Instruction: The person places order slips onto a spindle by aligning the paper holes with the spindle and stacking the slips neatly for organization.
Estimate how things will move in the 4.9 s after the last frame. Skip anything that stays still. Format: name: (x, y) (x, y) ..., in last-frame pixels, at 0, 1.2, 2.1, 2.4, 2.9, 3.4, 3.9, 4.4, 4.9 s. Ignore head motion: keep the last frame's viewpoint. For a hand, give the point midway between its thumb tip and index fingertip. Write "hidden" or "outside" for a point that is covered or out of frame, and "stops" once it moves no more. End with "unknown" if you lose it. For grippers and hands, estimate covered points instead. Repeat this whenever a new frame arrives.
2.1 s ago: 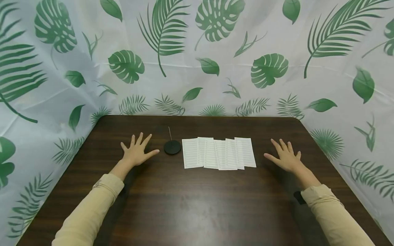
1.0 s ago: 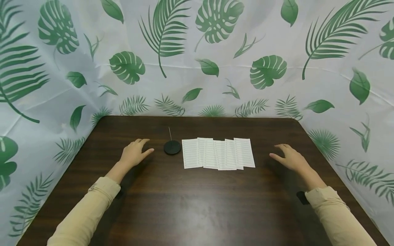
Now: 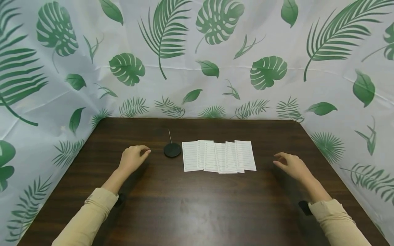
left hand: (158, 150) (180, 145) (182, 148) stops
right hand: (280, 159) (260, 157) (251, 152) (250, 151) (241, 149) (222, 144) (209, 148) (202, 152) (197, 154)

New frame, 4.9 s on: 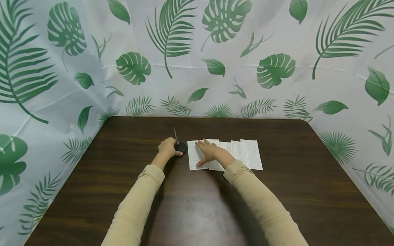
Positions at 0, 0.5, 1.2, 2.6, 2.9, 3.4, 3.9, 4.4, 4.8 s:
white lined order slip: (196, 155) (195, 155) (192, 151) (197, 146) (196, 142) (199, 142) (201, 144) stops
right hand: (201, 154) (200, 157) (197, 151) (204, 134) (209, 130) (211, 143) (216, 144) stops

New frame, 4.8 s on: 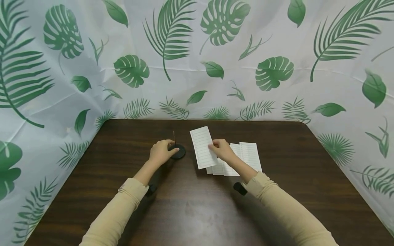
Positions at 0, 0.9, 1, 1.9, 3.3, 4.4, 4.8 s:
white lined order slip: (203, 148) (197, 151) (196, 151) (191, 146) (184, 140) stops
left hand: (184, 145) (195, 144) (195, 145) (189, 137) (181, 128) stops
right hand: (215, 146) (208, 149) (207, 149) (203, 155) (196, 149) stops

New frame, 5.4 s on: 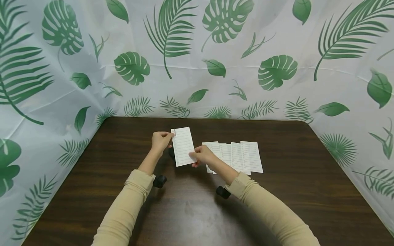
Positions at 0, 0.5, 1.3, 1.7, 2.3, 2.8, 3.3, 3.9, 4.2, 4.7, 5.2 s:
white lined order slip: (183, 146) (183, 151) (184, 157) stops
white lined order slip: (212, 149) (212, 149) (212, 149) (212, 149) (212, 149) (212, 149) (212, 149) (212, 149) (212, 149) (213, 160) (213, 159)
white lined order slip: (223, 152) (223, 152) (223, 152) (223, 152) (223, 152) (223, 152) (223, 152) (223, 152) (223, 152) (223, 152) (219, 168)
left hand: (181, 134) (180, 139) (181, 146) stops
right hand: (197, 157) (198, 163) (200, 170) (200, 170) (200, 171) (202, 171) (207, 167) (211, 156) (213, 154) (215, 157) (212, 156)

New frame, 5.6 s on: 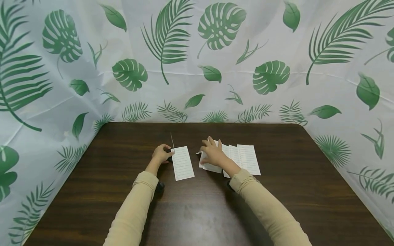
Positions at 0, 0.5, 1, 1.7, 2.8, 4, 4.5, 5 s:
white lined order slip: (207, 157) (203, 153) (199, 151) (197, 149) (208, 144) (209, 146) (205, 149) (203, 152)
left hand: (179, 150) (179, 151) (180, 150) (180, 150) (180, 150) (170, 141) (198, 149) (203, 147)
right hand: (207, 157) (204, 153) (202, 148) (200, 146) (216, 145) (214, 147) (209, 150) (207, 153)

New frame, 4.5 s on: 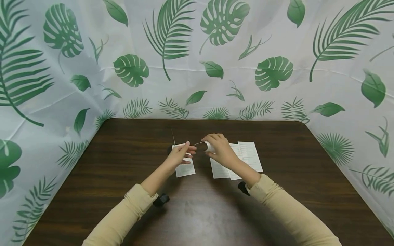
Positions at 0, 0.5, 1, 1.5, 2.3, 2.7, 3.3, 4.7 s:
white lined order slip: (207, 146) (205, 148) (203, 152) (202, 148) (192, 141) (185, 138) stops
left hand: (199, 146) (204, 144) (200, 145) (196, 142) (182, 128) (180, 128) stops
right hand: (210, 147) (208, 150) (209, 146) (215, 145) (208, 143) (200, 142) (195, 142) (196, 142)

